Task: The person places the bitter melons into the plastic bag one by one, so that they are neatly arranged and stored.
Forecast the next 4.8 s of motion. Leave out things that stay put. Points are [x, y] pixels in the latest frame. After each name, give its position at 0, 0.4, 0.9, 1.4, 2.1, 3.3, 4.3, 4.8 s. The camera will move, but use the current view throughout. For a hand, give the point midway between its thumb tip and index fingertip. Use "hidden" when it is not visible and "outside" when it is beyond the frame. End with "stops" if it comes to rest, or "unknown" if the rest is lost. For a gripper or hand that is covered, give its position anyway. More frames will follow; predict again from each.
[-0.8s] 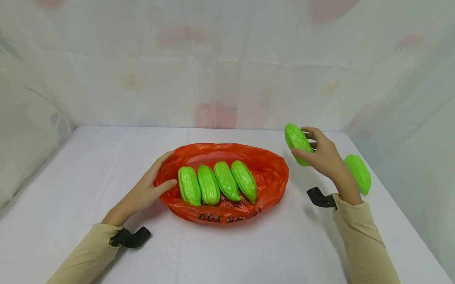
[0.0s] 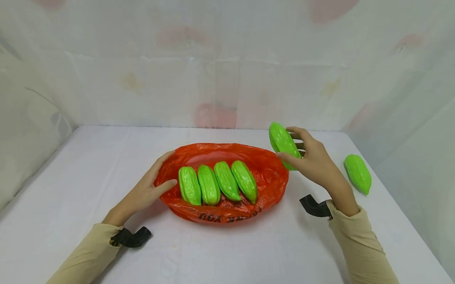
green bitter melon: [284, 146] [273, 150] [261, 158] [253, 163] [255, 168] [256, 168] [259, 172] [259, 172]
right hand: [278, 141] [266, 148] [253, 157] [247, 163] [248, 168] [251, 167] [256, 173] [255, 171]

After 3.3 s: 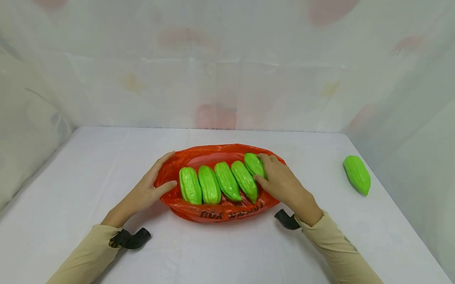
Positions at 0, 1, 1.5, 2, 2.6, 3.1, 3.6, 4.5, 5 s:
right hand: [252, 167] [257, 174] [256, 172] [260, 168] [277, 160] [294, 154] [310, 151] [334, 158] [342, 159]

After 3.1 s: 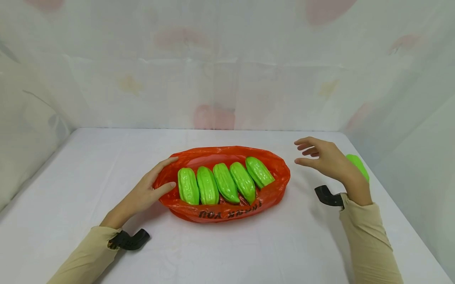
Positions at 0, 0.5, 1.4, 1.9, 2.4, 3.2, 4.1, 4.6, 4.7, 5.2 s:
green bitter melon: [357, 171] [357, 171] [357, 171] [357, 171] [352, 174] [342, 171] [337, 170] [330, 165] [327, 164] [316, 158]
right hand: [291, 154] [308, 151] [332, 157] [340, 159] [343, 161] [333, 161] [328, 162] [318, 159] [316, 158] [307, 155]

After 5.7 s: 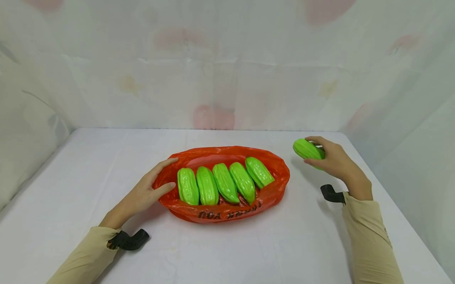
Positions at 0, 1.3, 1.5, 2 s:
green bitter melon: [311, 153] [282, 147] [275, 151] [255, 162]
right hand: [301, 150] [275, 148] [267, 152] [247, 165]

